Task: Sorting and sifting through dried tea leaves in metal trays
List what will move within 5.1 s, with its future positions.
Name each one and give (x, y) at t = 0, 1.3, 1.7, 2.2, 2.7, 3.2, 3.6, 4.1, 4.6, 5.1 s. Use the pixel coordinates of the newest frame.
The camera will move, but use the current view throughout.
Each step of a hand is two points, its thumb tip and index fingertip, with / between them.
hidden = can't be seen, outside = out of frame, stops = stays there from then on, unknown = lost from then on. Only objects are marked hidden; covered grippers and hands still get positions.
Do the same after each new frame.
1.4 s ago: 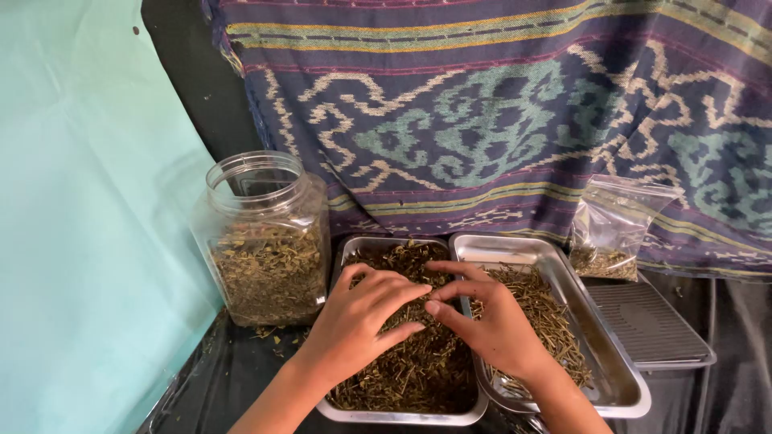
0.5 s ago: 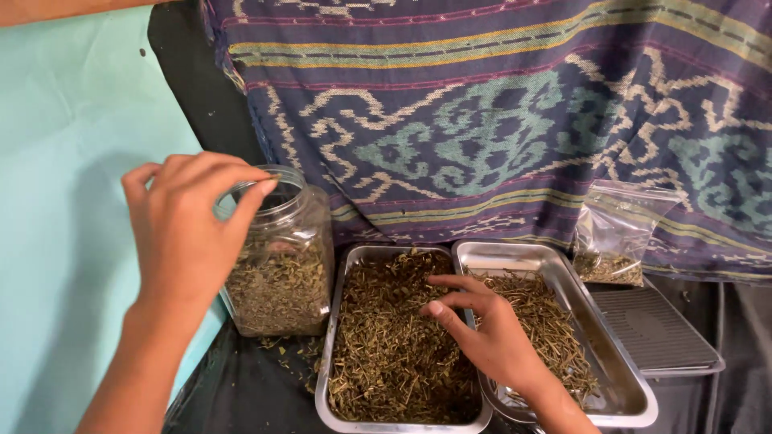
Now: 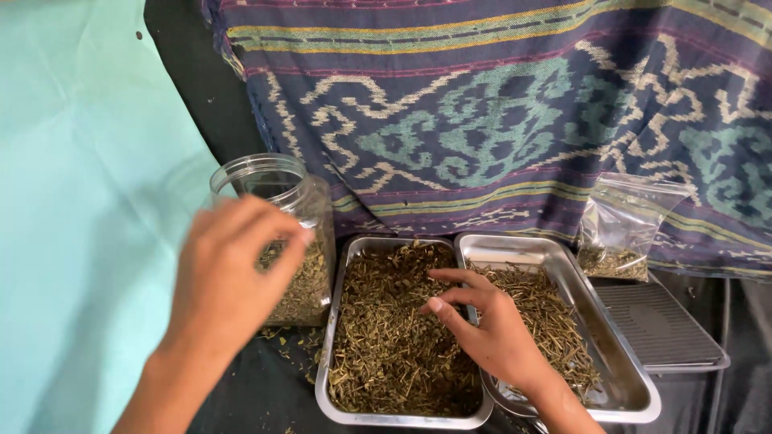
dried tea leaf piece: hidden hidden hidden hidden hidden (420, 310) (419, 310) (410, 297) (394, 274) (262, 173)
left hand: (310, 238)/(305, 236) (413, 305)/(422, 268) (388, 292)/(395, 285) (401, 304)/(406, 295) (420, 325)/(417, 304) (415, 316)/(412, 311) (416, 314)/(413, 303) (409, 304)/(404, 297) (395, 281)/(388, 268) (255, 174)/(261, 190)
right hand: (430, 303)/(420, 310) (426, 310)/(425, 308) (433, 317)/(428, 311) (420, 328)/(417, 318) (426, 317)/(423, 313) (425, 311)/(421, 305) (423, 313)/(415, 310) (426, 320)/(407, 300) (436, 305)/(427, 282) (433, 312)/(425, 294)

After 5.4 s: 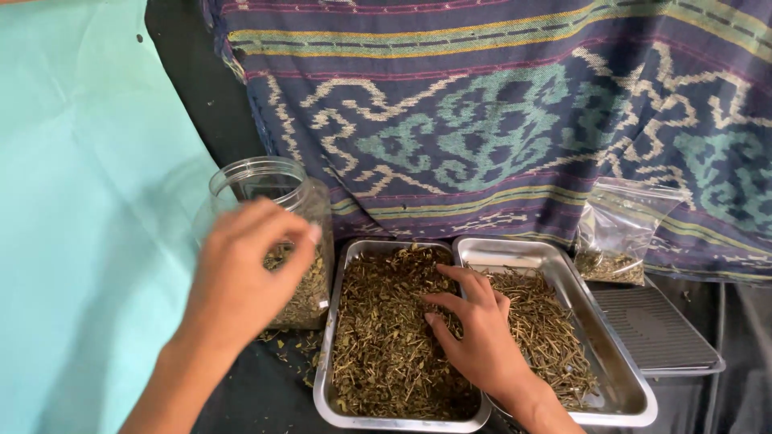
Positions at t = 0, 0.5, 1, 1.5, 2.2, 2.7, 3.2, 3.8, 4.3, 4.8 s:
thin dried tea stem: hidden hidden hidden hidden hidden (411, 313) (412, 312) (499, 273) hidden hidden
thin dried tea stem: hidden hidden hidden hidden hidden hidden hidden hidden (405, 321) (417, 307)
left hand: (319, 236)/(314, 242) (389, 284)/(362, 268) (386, 277)/(380, 312) (401, 301)/(425, 288) (398, 310)/(400, 304) (413, 325)/(413, 301) (405, 315)/(403, 314) (384, 301)/(386, 298) (395, 310)/(396, 306) (404, 317)/(404, 310)
right hand: (429, 318)/(422, 299) (428, 322)/(419, 306) (429, 322)/(418, 305) (443, 308)/(432, 286) (428, 325)/(410, 308) (426, 320)/(418, 311) (423, 323)/(415, 308) (502, 282)/(514, 282) (420, 327)/(416, 322) (433, 311)/(419, 301)

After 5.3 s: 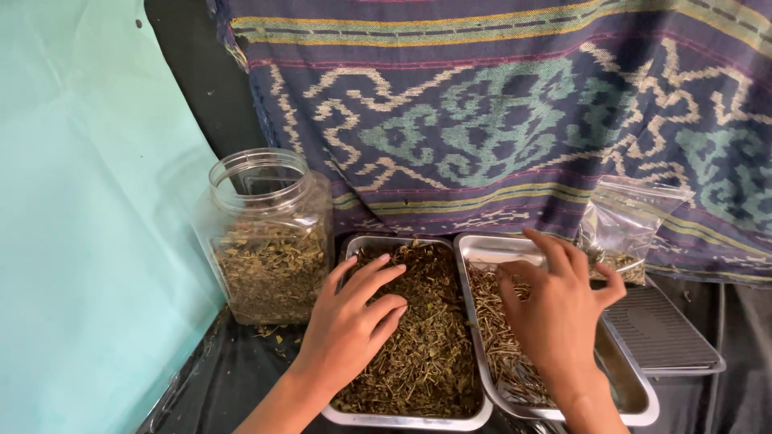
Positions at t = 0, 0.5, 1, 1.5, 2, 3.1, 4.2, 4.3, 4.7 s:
left hand: (402, 311)/(404, 306) (403, 312)/(407, 304) (424, 326)/(427, 293) (416, 311)/(416, 298) (260, 170)/(267, 168) (411, 301)/(415, 295) (420, 309)/(433, 292) (419, 305)/(424, 301) (407, 299)/(412, 292)
right hand: (503, 277)/(504, 277) (415, 340)/(413, 329) (432, 310)/(426, 306) (432, 314)/(414, 300) (451, 288)/(435, 283) (448, 319)/(451, 305) (434, 311)/(429, 307) (434, 308)/(430, 310) (449, 307)/(446, 301)

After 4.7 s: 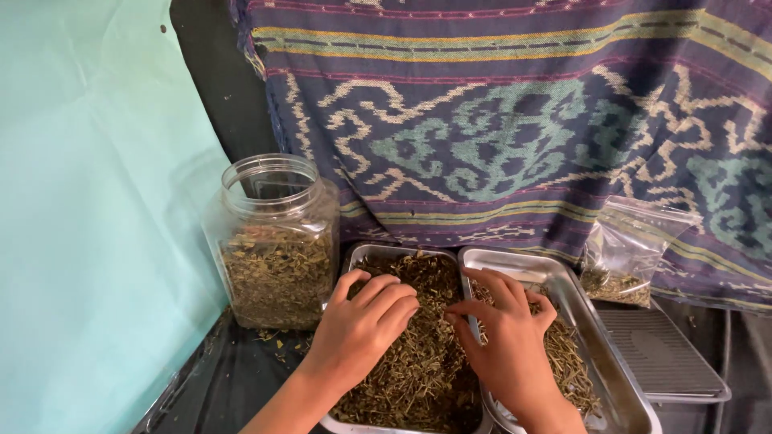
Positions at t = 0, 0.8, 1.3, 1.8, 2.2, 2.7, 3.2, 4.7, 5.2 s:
dried tea leaf piece: hidden hidden (431, 312) (436, 309) (429, 300) (268, 167) hidden hidden hidden
left hand: (409, 310)/(415, 303) (416, 315)/(419, 308) (424, 321)/(426, 313) (428, 318)/(434, 301) (420, 311)/(425, 303) (266, 174)/(260, 177) (393, 240)/(389, 233) (396, 294)/(398, 283) (392, 296)/(393, 289)
right hand: (451, 321)/(448, 315) (429, 328)/(434, 324) (433, 317)/(432, 304) (438, 316)/(434, 318) (439, 310)/(434, 307) (453, 301)/(447, 300) (504, 241)/(488, 264) (427, 353)/(411, 325) (419, 326)/(422, 320)

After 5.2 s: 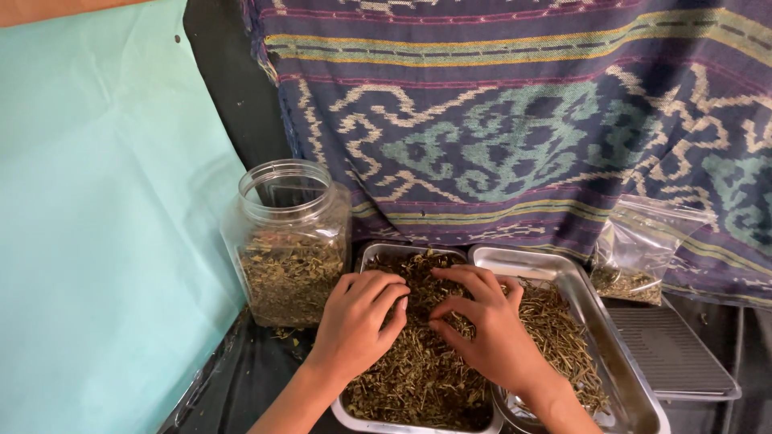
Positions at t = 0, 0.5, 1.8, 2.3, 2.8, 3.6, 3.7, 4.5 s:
left hand: (406, 300)/(407, 292) (407, 303)/(409, 294) (409, 308)/(410, 304) (415, 312)/(415, 306) (436, 329)/(424, 313) (429, 303)/(427, 292) (427, 302)/(425, 291) (415, 295)/(413, 288)
right hand: (432, 328)/(435, 323) (429, 346)/(430, 338) (470, 318)/(475, 312) (431, 341)/(430, 336) (439, 332)/(432, 329) (441, 316)/(438, 303) (447, 314)/(444, 307) (426, 293)/(421, 267)

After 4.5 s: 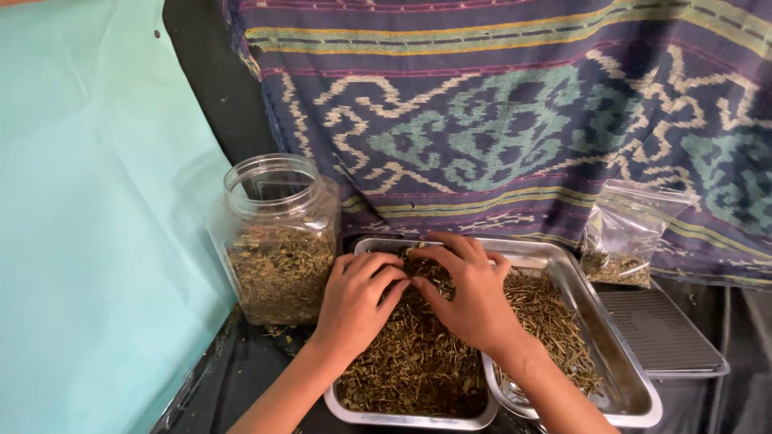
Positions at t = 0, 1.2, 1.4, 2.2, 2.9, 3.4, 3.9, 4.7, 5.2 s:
left hand: (407, 282)/(404, 276) (414, 289)/(414, 273) (400, 290)/(403, 279) (397, 286)/(401, 276) (395, 285)/(394, 279) (415, 309)/(412, 296) (414, 304)/(417, 298) (285, 182)/(282, 160) (400, 294)/(410, 281)
right hand: (417, 280)/(411, 254) (445, 295)/(440, 292) (502, 293)/(500, 297) (444, 349)/(438, 338) (421, 358)/(420, 350) (424, 333)/(423, 329) (431, 329)/(429, 318) (410, 325)/(403, 298) (406, 317)/(406, 309)

